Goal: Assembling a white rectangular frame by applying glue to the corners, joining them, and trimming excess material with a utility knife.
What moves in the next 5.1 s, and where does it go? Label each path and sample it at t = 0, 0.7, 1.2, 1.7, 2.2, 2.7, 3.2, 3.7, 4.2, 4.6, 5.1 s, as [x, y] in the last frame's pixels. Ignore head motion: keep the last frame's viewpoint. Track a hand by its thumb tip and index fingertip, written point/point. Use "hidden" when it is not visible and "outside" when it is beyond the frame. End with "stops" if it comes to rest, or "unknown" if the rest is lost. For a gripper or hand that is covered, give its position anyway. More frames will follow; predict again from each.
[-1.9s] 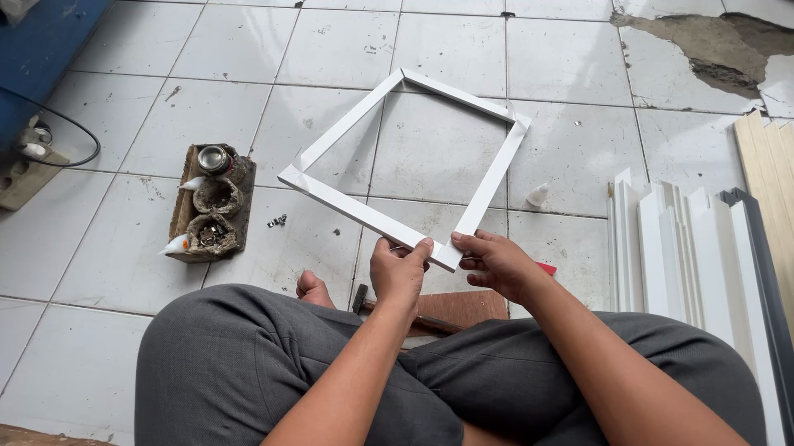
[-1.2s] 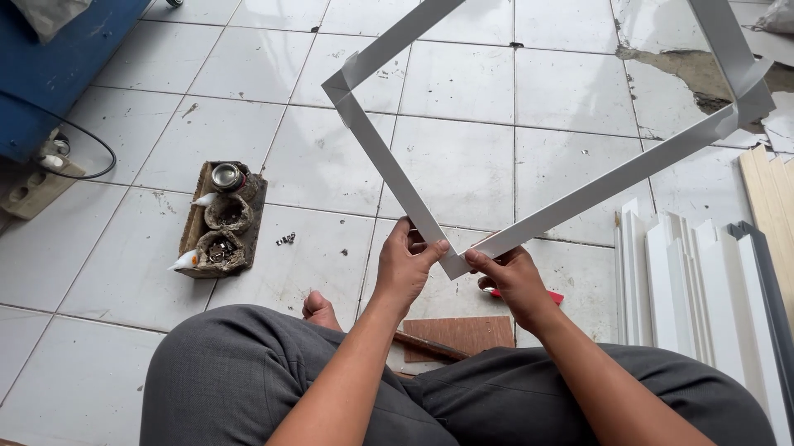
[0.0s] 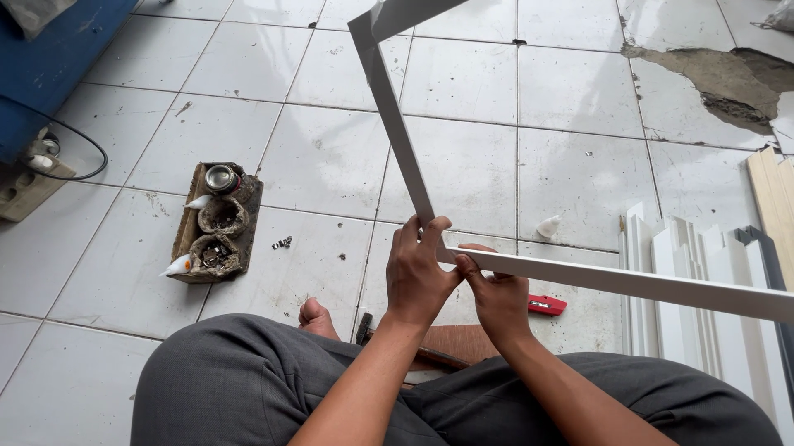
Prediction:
white rectangular frame: [577, 139] [564, 176] [565, 171] [571, 180] [578, 189] [573, 194] [563, 203] [558, 205] stops
small white glue bottle: [548, 228] [548, 228] [548, 228] [548, 228] [504, 234] [496, 249] [491, 249] stops
left hand: [465, 262]/[449, 225] [458, 262]/[447, 236] [460, 262]/[449, 239] stops
right hand: [456, 256]/[461, 248] [457, 261]/[458, 244] [461, 265]/[462, 246] [564, 243]/[583, 222] [493, 244]/[487, 238] [487, 265]/[478, 248] [481, 265]/[472, 242] [480, 264]/[472, 240] [481, 264]/[471, 248] stops

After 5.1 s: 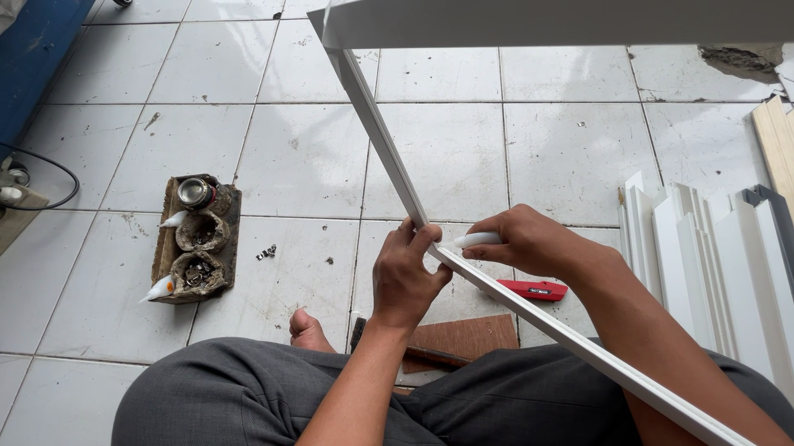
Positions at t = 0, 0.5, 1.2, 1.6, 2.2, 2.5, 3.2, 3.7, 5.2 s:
white rectangular frame: [546, 186] [549, 186] [556, 185] [554, 183] [490, 123] [478, 72] [473, 116] [500, 100] [534, 59]
small white glue bottle: [476, 239] [494, 229] [541, 210] [540, 210] [535, 221] stops
left hand: [445, 263]/[437, 241] [445, 262]/[437, 240] [446, 264]/[439, 244] [445, 265]/[437, 245] [439, 255]/[421, 232] [454, 239]/[400, 205] [427, 224]/[424, 234] [458, 257]/[458, 234] [474, 245]/[466, 199]
right hand: [471, 257]/[459, 240] [482, 246]/[478, 233] [534, 222]/[539, 209] [533, 222]/[539, 209] [469, 275]/[463, 216] [486, 213]/[467, 207] [503, 194]/[492, 204] [519, 176]/[499, 182] [482, 189]/[488, 168]

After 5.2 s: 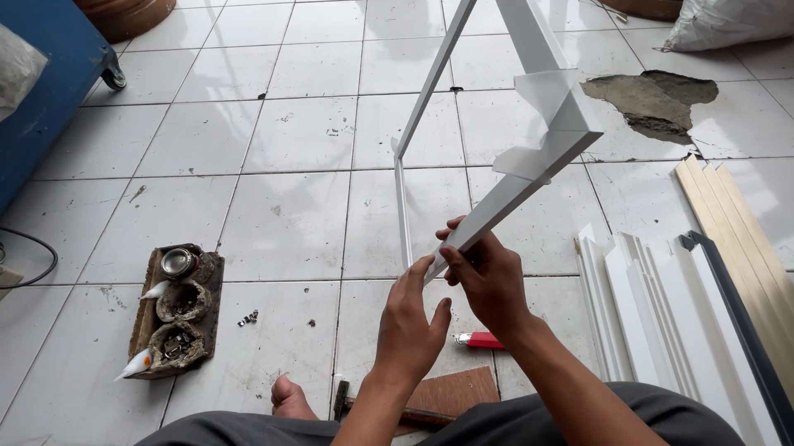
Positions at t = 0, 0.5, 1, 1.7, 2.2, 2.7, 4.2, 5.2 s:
white rectangular frame: [478, 142] [333, 166] [317, 227] [321, 232] [318, 226] [317, 225] stops
small white glue bottle: [479, 286] [479, 286] [476, 292] [468, 295] [462, 297] [461, 297] [506, 273] [503, 283]
left hand: [444, 301]/[433, 258] [380, 278]/[373, 263] [348, 283]/[334, 280] stops
right hand: [446, 250]/[449, 231] [482, 272]/[465, 254] [481, 300]/[470, 282] [459, 311]/[454, 299] [455, 311]/[451, 294] [450, 309]/[447, 296] [501, 285]/[501, 268] [507, 252]/[516, 248]

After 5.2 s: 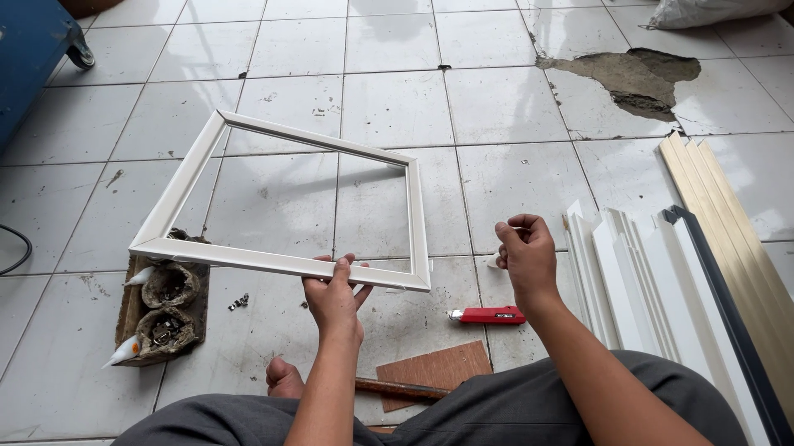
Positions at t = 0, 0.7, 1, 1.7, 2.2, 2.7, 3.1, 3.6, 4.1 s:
white rectangular frame: [303, 201] [309, 143] [453, 135] [408, 185] [443, 193] [395, 237] [428, 227] [402, 174] [371, 186]
left hand: [343, 262]/[327, 260] [360, 247]/[347, 239] [422, 246]/[409, 218] [354, 244]/[366, 252] [414, 252]/[429, 235] [260, 279]/[304, 269] [293, 266]/[334, 233] [394, 238]/[412, 231] [349, 238]/[355, 234]
right hand: [499, 227]/[508, 223] [409, 280]/[420, 261] [409, 276]/[420, 285] [467, 216]/[438, 225] [452, 222]/[438, 227] [495, 222]/[459, 213] [556, 199]/[544, 188] [414, 241]/[417, 225] [405, 310]/[397, 303]

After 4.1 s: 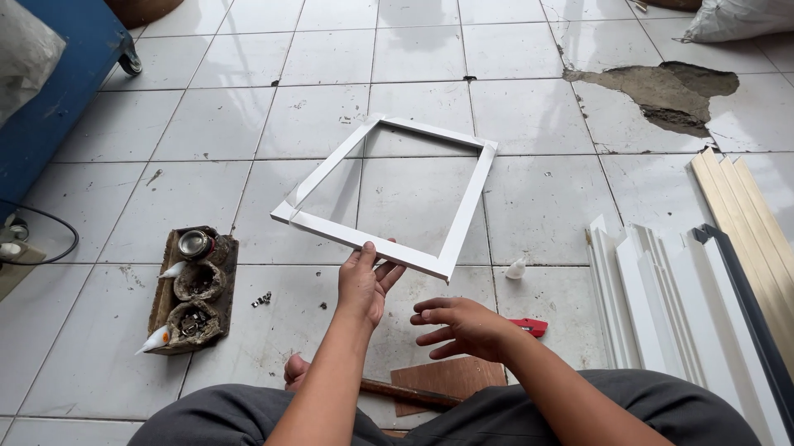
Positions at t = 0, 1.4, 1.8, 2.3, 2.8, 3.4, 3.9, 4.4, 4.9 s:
white rectangular frame: [395, 195] [371, 208] [372, 204] [367, 205] stops
left hand: [371, 243]/[377, 240] [428, 293]/[428, 274] [435, 290]/[435, 270] [437, 286]/[437, 278] [442, 281]/[437, 281] [444, 273]/[439, 277] [415, 266]/[415, 270] [438, 296]/[434, 246] [427, 289]/[439, 246]
right hand: [424, 318]/[416, 310] [460, 269]/[458, 269] [454, 256]/[452, 270] [448, 255]/[441, 275] [444, 247]/[435, 265] [450, 249]/[443, 262] [451, 250]/[446, 261] [448, 258]/[444, 264] [443, 277]/[444, 271]

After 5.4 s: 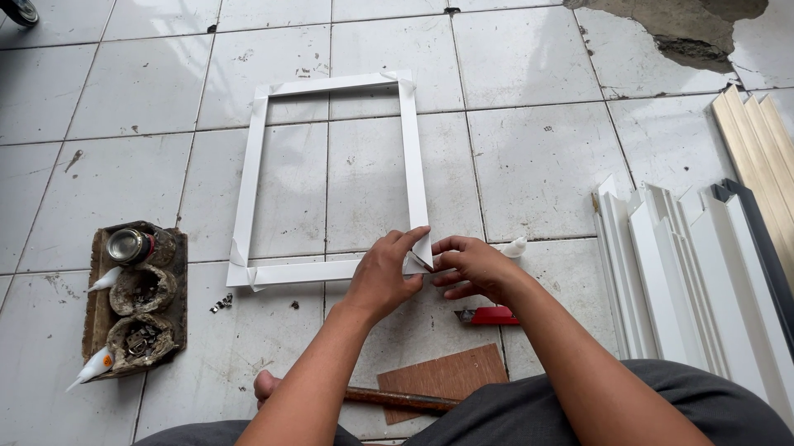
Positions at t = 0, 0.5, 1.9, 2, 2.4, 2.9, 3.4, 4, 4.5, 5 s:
white rectangular frame: [331, 178] [330, 180] [335, 181] [335, 181] [337, 180] [336, 181] [337, 178] [337, 181] [335, 182] [322, 199]
left hand: [417, 277]/[426, 229] [415, 278]/[423, 231] [423, 277]/[428, 230] [425, 277]/[429, 229] [412, 276]/[417, 230] [433, 278]/[416, 244] [424, 276]/[411, 251] [422, 277]/[415, 252] [421, 277]/[412, 260] [429, 281]/[419, 251]
right hand: [432, 266]/[428, 256] [443, 257]/[436, 250] [442, 232]/[440, 236] [446, 230]/[442, 236] [439, 241]/[443, 234] [451, 243]/[453, 242] [439, 249]/[444, 264] [435, 253]/[442, 267] stops

